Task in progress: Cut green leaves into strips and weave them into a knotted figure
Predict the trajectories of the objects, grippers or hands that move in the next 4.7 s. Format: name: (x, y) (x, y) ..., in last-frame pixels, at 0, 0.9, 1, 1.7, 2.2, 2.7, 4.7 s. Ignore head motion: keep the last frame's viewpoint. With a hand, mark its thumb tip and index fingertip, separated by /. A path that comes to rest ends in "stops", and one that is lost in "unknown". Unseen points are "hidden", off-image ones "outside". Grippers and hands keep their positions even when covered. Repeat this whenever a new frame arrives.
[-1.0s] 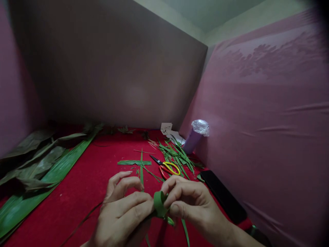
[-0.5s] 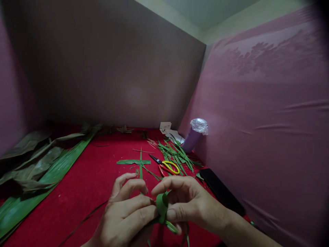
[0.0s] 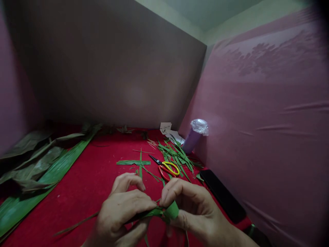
woven green leaf figure: (161, 213) (161, 201) (160, 199) (159, 197) (158, 199) (153, 193) (152, 207)
left hand: (149, 211)/(160, 212) (147, 204)/(156, 204) (146, 202)/(155, 202) (146, 201)/(156, 198) (146, 202)/(154, 202) (140, 199)/(148, 194) (143, 212)/(152, 220)
right hand: (170, 216)/(167, 208) (169, 205)/(160, 197) (170, 207)/(158, 191) (171, 201)/(160, 185) (166, 195)/(159, 188) (171, 197)/(159, 179) (174, 205)/(164, 196)

